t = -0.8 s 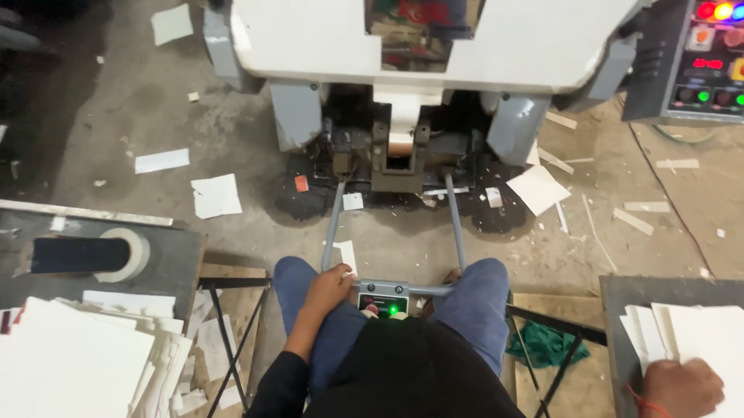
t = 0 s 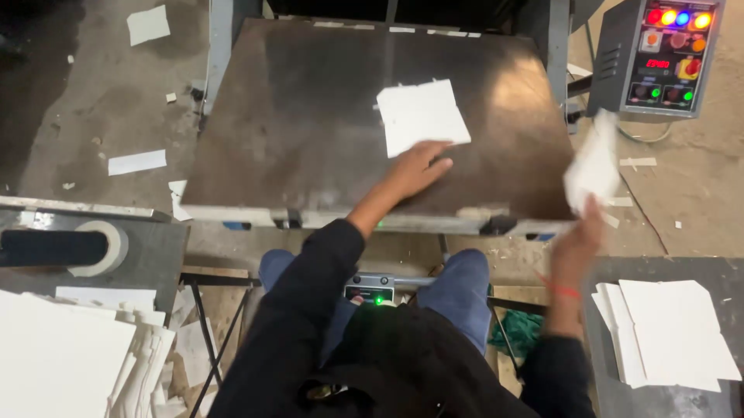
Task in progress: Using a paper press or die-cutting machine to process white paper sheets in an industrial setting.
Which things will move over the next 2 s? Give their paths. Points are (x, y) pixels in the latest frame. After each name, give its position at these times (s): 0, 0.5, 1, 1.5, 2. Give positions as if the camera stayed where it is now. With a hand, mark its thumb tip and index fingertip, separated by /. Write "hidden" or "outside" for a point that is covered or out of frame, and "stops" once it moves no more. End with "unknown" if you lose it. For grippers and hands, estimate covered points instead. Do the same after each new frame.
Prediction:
white die-cut paper sheet: (422, 117) (315, 235) (41, 370) (54, 361) (54, 361)
white paper sheet: (593, 166) (411, 148) (409, 143) (424, 121) hidden
left hand: (448, 173)/(452, 161) (284, 277)/(295, 254) (121, 392)/(91, 391) (371, 287)/(365, 278) (352, 259)/(351, 264)
right hand: (576, 224)/(587, 199) (437, 181)/(418, 166) (412, 181)/(413, 150) (413, 140)/(416, 116) (632, 332)/(673, 343)

